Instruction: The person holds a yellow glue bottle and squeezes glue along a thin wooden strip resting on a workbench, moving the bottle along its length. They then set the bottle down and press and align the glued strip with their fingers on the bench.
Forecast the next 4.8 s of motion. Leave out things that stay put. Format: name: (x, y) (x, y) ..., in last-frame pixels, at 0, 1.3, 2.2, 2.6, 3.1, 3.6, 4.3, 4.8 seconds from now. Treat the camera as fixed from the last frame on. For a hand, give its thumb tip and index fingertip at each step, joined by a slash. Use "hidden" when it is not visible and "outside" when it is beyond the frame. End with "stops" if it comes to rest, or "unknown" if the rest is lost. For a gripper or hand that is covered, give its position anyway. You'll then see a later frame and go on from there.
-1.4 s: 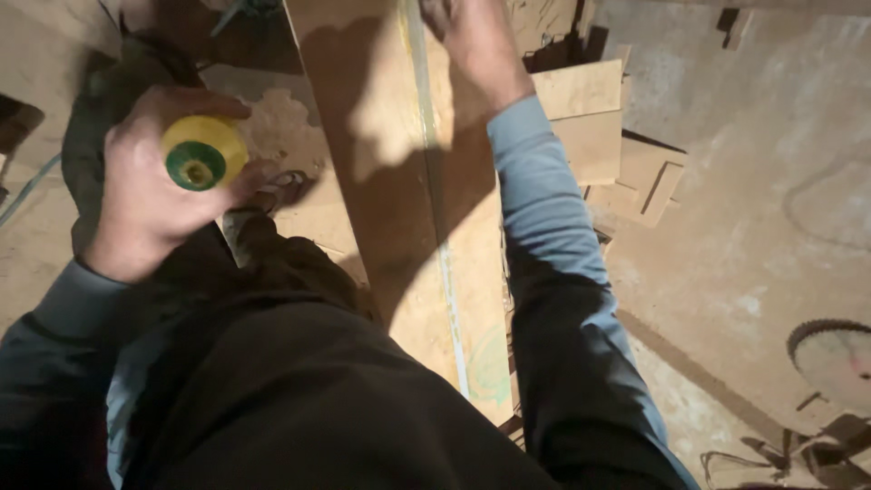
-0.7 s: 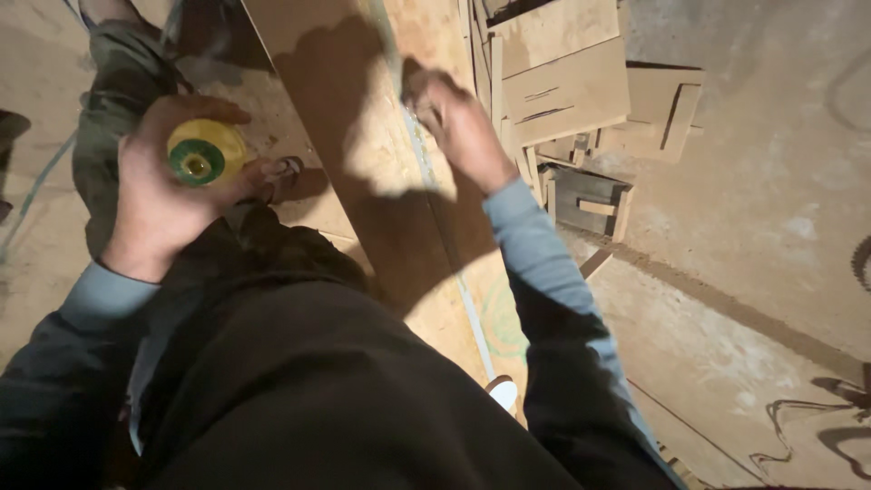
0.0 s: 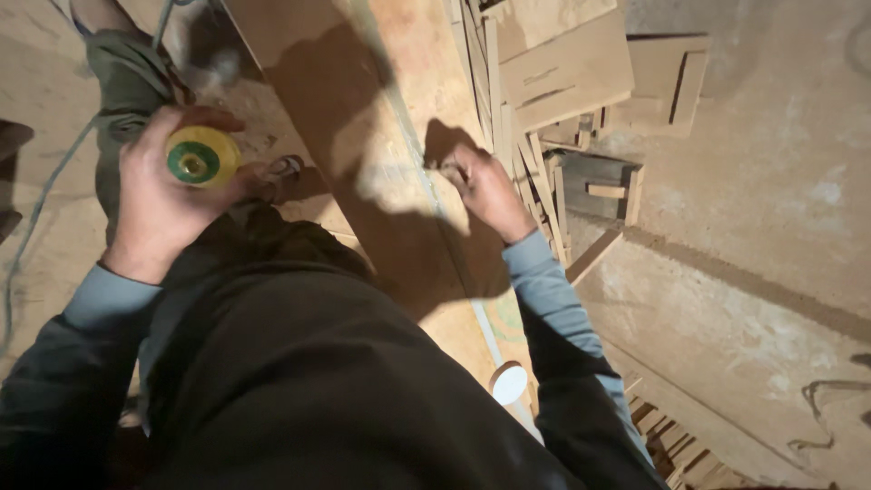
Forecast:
yellow glue bottle with green cap: (203, 157) (267, 183) (138, 83) (119, 63) (177, 117) (225, 145) (298, 177) (322, 185)
small grey glue spreader piece: (435, 167) (485, 308) (438, 191) (410, 122) (430, 173) (438, 201) (492, 312) (489, 330)
left hand: (259, 170)/(221, 130) (315, 199)/(294, 161) (207, 103)/(150, 50) (195, 85)/(143, 37) (240, 136)/(204, 93) (283, 166)/(253, 128) (340, 198)/(324, 164) (360, 210)/(348, 172)
right hand: (440, 168)/(447, 163) (489, 313)/(488, 308) outside (430, 130)/(420, 118) (450, 177)/(435, 170) (452, 207)/(447, 201) (496, 311)/(492, 307) (497, 345)/(494, 335)

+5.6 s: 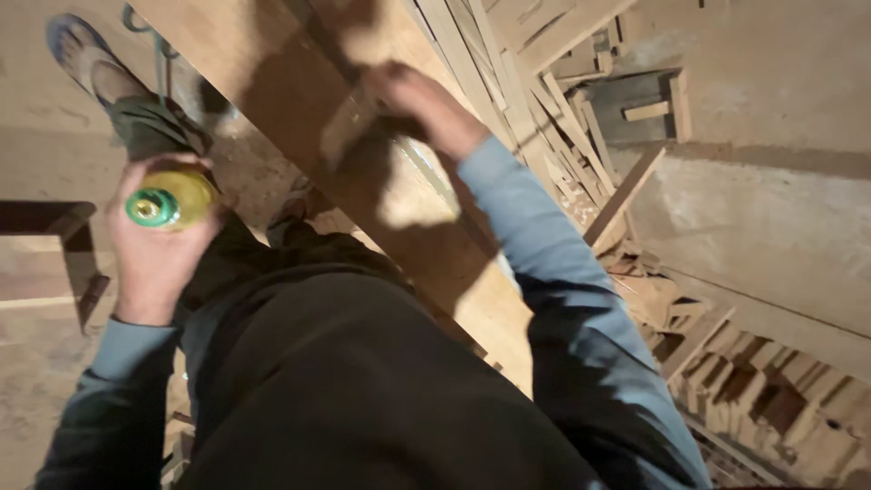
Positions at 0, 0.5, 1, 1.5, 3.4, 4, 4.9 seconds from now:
yellow glue bottle with green cap: (170, 201) (234, 182) (267, 192) (213, 218) (76, 171) (166, 141) (344, 176)
small grey glue spreader piece: (483, 238) (459, 205) (493, 246) hidden hidden hidden (517, 278)
left hand: (223, 199)/(194, 167) (290, 189)/(259, 150) (321, 201)/(297, 167) (264, 220)/(233, 181) (143, 169)/(90, 128) (235, 148)/(190, 109) (376, 205)/(374, 167)
right hand: (388, 107)/(374, 91) (480, 219)/(473, 212) (507, 250)/(491, 239) (309, 23)/(301, 10) outside (396, 123)/(377, 116) (517, 285)/(510, 273)

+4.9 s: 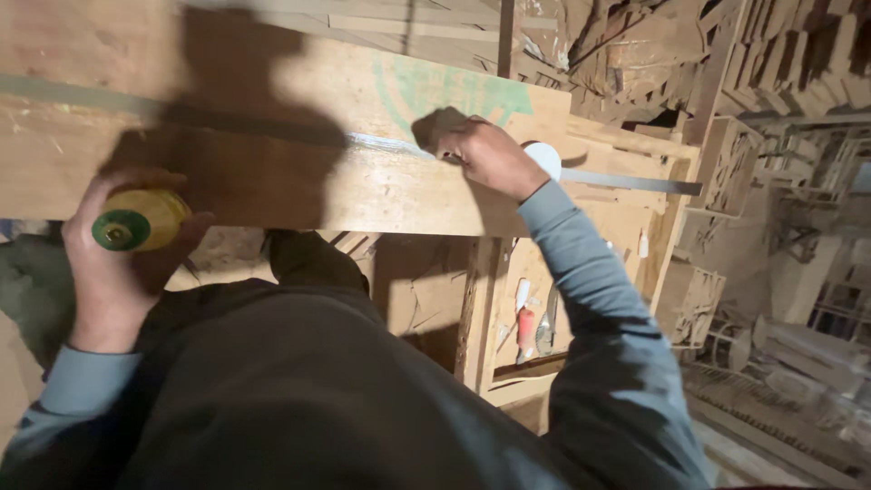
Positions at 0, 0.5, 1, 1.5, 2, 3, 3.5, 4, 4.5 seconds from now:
yellow glue bottle with green cap: (140, 220) (140, 224) (304, 237) (373, 197) (425, 166) (482, 195) (539, 208) (471, 178) (448, 165)
small grey glue spreader piece: (444, 154) (437, 170) (385, 176) (438, 147) (459, 133) (514, 135) hidden hidden hidden
round white lid: (540, 162) (540, 162) (540, 162) (535, 161) (510, 159) (546, 266) stops
left hand: (206, 216)/(160, 189) (199, 245)/(186, 197) (320, 260)/(344, 194) (431, 167)/(445, 111) (436, 194)/(449, 138) (500, 216)/(517, 152) (477, 145)/(508, 68) (492, 168)/(570, 131) (502, 175)/(580, 139)
right hand: (450, 160)/(433, 155) (431, 173)/(433, 164) (385, 211)/(378, 202) (503, 178)/(528, 158) (482, 184)/(514, 158) (481, 215)/(459, 203) (568, 214)/(553, 196) (452, 188)/(494, 165) (429, 168)/(466, 150)

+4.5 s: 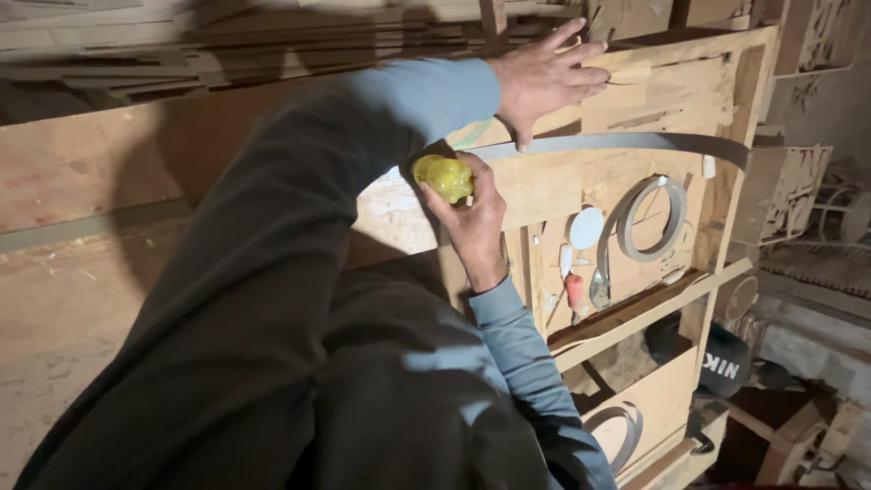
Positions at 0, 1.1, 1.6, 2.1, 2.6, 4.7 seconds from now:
yellow glue bottle with green cap: (445, 177) (456, 169) (505, 159) (559, 151) (607, 146) (720, 132)
left hand: (515, 150)/(601, 85) (523, 149)/(600, 77) (531, 140)/(605, 66) (550, 113)/(569, 53) (540, 121)/(569, 36) (610, 124)/(643, 50)
right hand: (426, 186)/(462, 154) (437, 177)/(469, 148) (487, 164)/(522, 137) (538, 155)/(579, 132) (585, 146)/(630, 128) (687, 131)/(739, 118)

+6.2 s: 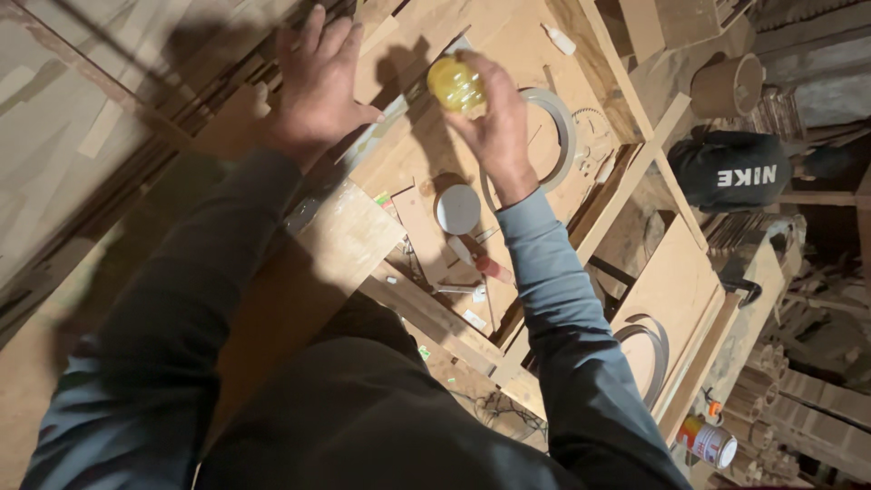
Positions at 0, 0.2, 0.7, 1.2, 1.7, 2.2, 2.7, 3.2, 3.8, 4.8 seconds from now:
yellow glue bottle with green cap: (457, 86) (466, 77) (529, 191) (491, 215) (498, 191) (471, 157) (461, 158) stops
small grey glue spreader piece: hidden hidden hidden (339, 13) (333, 12) (335, 11) (312, 168) (422, 189) (438, 96) (453, 66)
long thin grey edging strip: (320, 195) (320, 195) (320, 195) (320, 195) (320, 195) (320, 195) (320, 195) (320, 195) (320, 195) (341, 184)
left hand: (379, 117)/(357, 25) (382, 116)/(358, 24) (375, 117)/(353, 25) (365, 123)/(339, 35) (365, 132)/(336, 41) (371, 132)/(340, 36) (319, 222)/(322, 191) (334, 148)/(341, 131) (428, 45)/(424, 34) (406, 98)/(412, 98)
right hand: (447, 97)/(476, 47) (449, 89)/(486, 41) (544, 179)/(519, 173) (514, 204)/(492, 224) (474, 208)/(498, 182) (445, 168)/(491, 136) (341, 224)/(340, 207) (433, 218)/(443, 221) (452, 130)/(447, 114) (467, 95)/(463, 83)

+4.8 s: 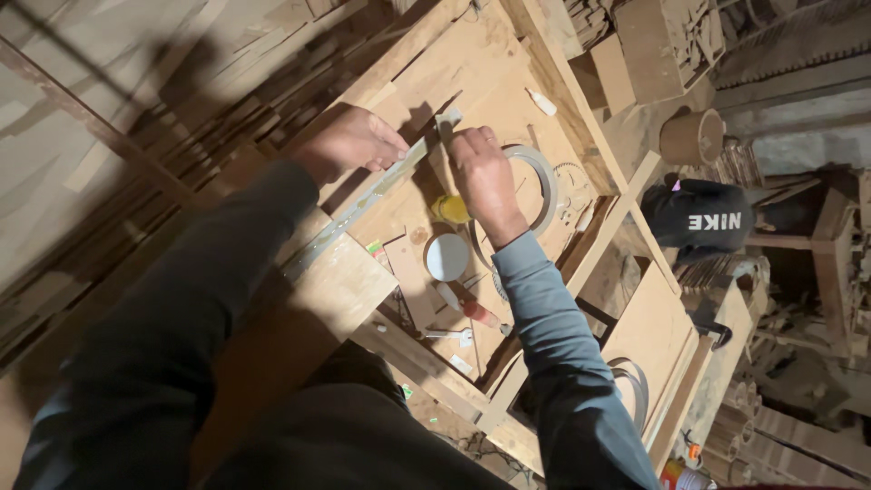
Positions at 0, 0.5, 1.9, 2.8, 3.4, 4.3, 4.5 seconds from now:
small grey glue spreader piece: (446, 129) (420, 167) (341, 233) (298, 286) (274, 316) (474, 123) (472, 129)
long thin grey edging strip: (333, 229) (323, 240) (278, 281) (267, 294) (270, 287) (337, 230) (340, 227)
left hand: (400, 154)/(406, 154) (407, 152)/(411, 149) (421, 141)/(431, 140) (415, 148)/(427, 143) (401, 150)/(404, 145) (384, 174)/(404, 164) (381, 175)/(399, 165)
right hand: (458, 155)/(455, 145) (422, 177)/(425, 170) (346, 248)/(346, 237) (215, 387)/(219, 366) (265, 349)/(266, 342) (483, 162)/(480, 151) (482, 157)/(483, 151)

